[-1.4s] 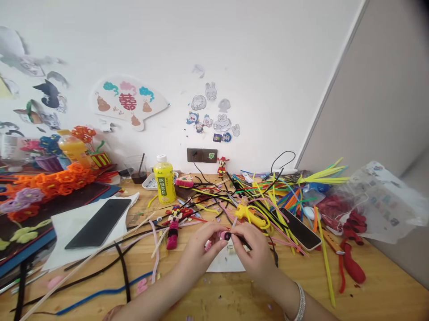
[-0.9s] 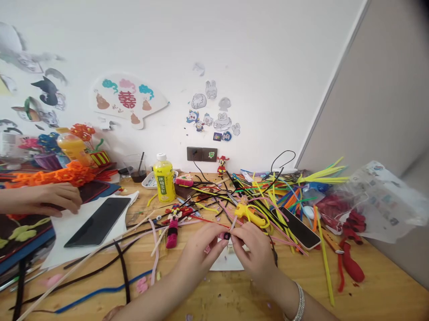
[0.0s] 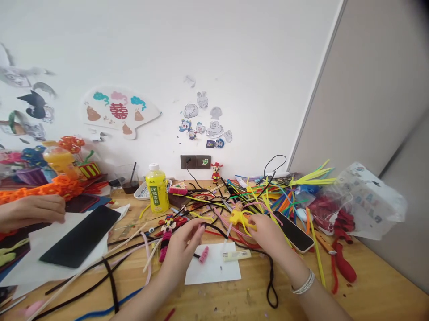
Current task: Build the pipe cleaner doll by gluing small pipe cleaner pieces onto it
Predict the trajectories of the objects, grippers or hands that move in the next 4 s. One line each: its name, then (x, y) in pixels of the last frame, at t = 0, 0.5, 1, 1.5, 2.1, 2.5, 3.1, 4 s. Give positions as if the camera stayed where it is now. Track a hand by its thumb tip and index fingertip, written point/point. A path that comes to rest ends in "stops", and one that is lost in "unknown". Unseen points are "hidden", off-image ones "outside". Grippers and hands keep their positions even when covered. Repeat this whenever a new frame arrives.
small pink pipe cleaner piece: hidden hidden hidden hidden (206, 238) (206, 237) (195, 224) (176, 211)
short black pipe cleaner piece: (205, 226) (204, 224) (201, 220) (202, 220) (214, 234) (212, 234) (202, 222) (178, 205)
scissors with red and yellow handles: hidden hidden hidden (247, 212) (227, 212) (222, 216) (235, 211) (231, 229)
left hand: (205, 227)/(206, 226) (202, 226)/(204, 224) (200, 223)/(201, 221) (201, 224)/(202, 222) (212, 235)/(215, 234) (210, 235)/(214, 235) (200, 221)/(202, 222) (177, 208)/(178, 206)
right hand: (253, 227)/(250, 228) (262, 214)/(258, 215) (246, 239)/(241, 243) (251, 211)/(251, 217) (257, 209)/(251, 212) (251, 215)/(245, 229) (249, 249)/(239, 237) (230, 256)/(228, 224)

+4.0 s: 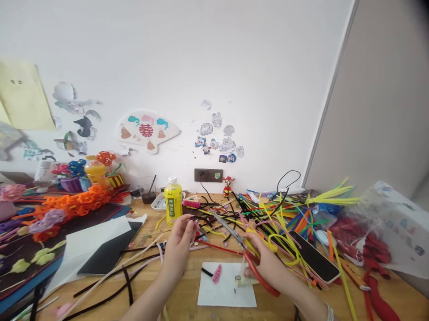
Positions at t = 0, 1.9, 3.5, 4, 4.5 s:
short black pipe cleaner piece: (194, 218) (219, 242) stops
scissors with red and yellow handles: (245, 247) (244, 264) stops
left hand: (194, 220)/(194, 218) (218, 247)/(224, 247) (216, 246)/(219, 250) (216, 246)/(220, 249) (218, 248)/(223, 249)
right hand: (244, 276)/(241, 240) (237, 272)/(245, 276) (241, 274)/(234, 268) unknown

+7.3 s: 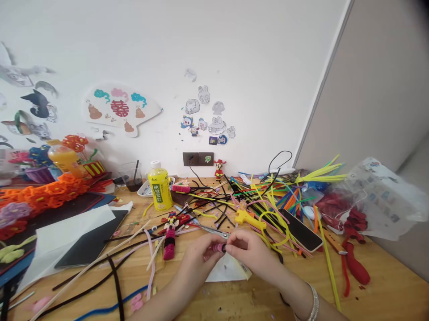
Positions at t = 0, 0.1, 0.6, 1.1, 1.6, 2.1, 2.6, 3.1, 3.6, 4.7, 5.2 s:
small pink pipe cleaner piece: (219, 248) (219, 249) (219, 247) (219, 245) (219, 247) (213, 236) (212, 233) (215, 237) (217, 242) (209, 230) (209, 231)
short black pipe cleaner piece: (224, 248) (223, 249) (224, 247) (224, 246) (223, 248) (224, 267) stops
yellow hot glue gun: (249, 219) (249, 219) (249, 219) (249, 219) (249, 219) (249, 219) (246, 217) (249, 208) (262, 196) (246, 225) (246, 225)
left hand: (223, 250)/(226, 247) (222, 252)/(226, 248) (225, 252)/(228, 246) (224, 250)/(228, 245) (224, 253)/(229, 246) (214, 238)/(217, 236) (212, 236)/(215, 234) (214, 240)/(216, 243) (216, 242)/(220, 239) (209, 231)/(210, 232) (209, 232)/(211, 233)
right hand: (226, 248)/(228, 252) (226, 249)/(228, 252) (225, 248)/(227, 249) (225, 245)/(226, 247) (225, 247)/(227, 249) (232, 250)/(230, 251) (254, 223)/(249, 213) (257, 214)/(252, 202) (266, 205)/(265, 193) (239, 227)/(245, 234) (239, 228)/(243, 233)

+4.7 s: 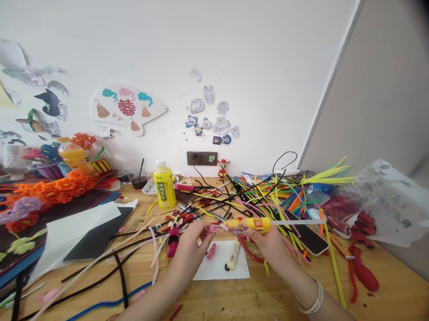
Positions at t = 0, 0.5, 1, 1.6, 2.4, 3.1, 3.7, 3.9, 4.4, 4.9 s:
small pink pipe cleaner piece: (213, 229) (213, 230) (212, 228) (212, 228) (213, 229) (208, 223) (211, 227) (213, 228) (220, 237) (224, 242)
short black pipe cleaner piece: (227, 267) (227, 267) (227, 267) (227, 267) (227, 267) (227, 267) (226, 267) (226, 266) (231, 240) (229, 242)
yellow hot glue gun: (251, 225) (250, 225) (249, 225) (250, 224) (250, 225) (241, 225) (249, 226) stops
left hand: (212, 230)/(214, 231) (213, 231)/(214, 232) (212, 229)/(215, 230) (213, 228)/(214, 229) (213, 230)/(215, 231) (208, 224)/(209, 227) (212, 227)/(213, 231) (213, 229)/(214, 233) (220, 239)/(223, 240) (224, 244)/(226, 248)
right hand: (244, 227)/(249, 234) (243, 228)/(247, 233) (244, 228)/(247, 233) (245, 227)/(251, 234) (245, 227)/(250, 232) (246, 228)/(247, 226) (227, 269)/(226, 267) (226, 268)/(225, 268) (233, 237)/(232, 239) (232, 239)/(229, 243)

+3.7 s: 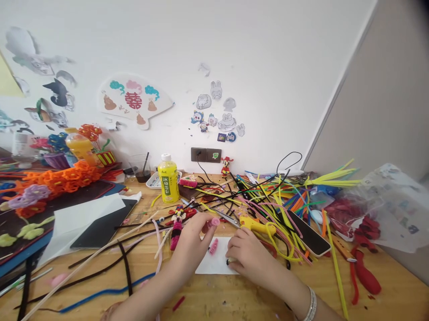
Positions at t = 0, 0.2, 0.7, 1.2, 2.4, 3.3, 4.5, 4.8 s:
small pink pipe cleaner piece: (215, 222) (217, 224) (224, 232) (228, 238) stops
short black pipe cleaner piece: (228, 262) (228, 262) (235, 236) (233, 238) stops
left hand: (216, 223)/(217, 227) (217, 224)/(218, 228) (224, 235)/(227, 236) (228, 240)/(229, 244) stops
right hand: (229, 265)/(227, 263) (227, 263)/(227, 263) (237, 234)/(236, 235) (235, 235)/(233, 239) (237, 235)/(236, 240) (235, 239)/(231, 237) (238, 240)/(235, 242) (238, 239)/(234, 243)

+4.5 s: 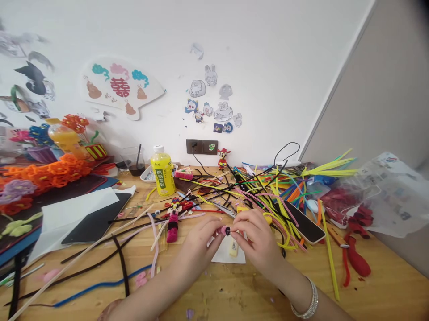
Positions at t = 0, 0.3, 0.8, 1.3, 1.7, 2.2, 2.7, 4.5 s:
left hand: (224, 233)/(226, 234) (222, 232)/(227, 234) (223, 232)/(228, 234) (222, 227)/(224, 231) (222, 231)/(225, 234) (225, 235)/(227, 239) (226, 236)/(227, 240) (202, 228)/(209, 234)
right hand: (234, 231)/(231, 233) (234, 231)/(230, 234) (239, 225)/(236, 230) (246, 217)/(242, 215) (231, 237)/(225, 231) (229, 235)/(224, 230) (231, 235)/(227, 231) (242, 217)/(235, 218)

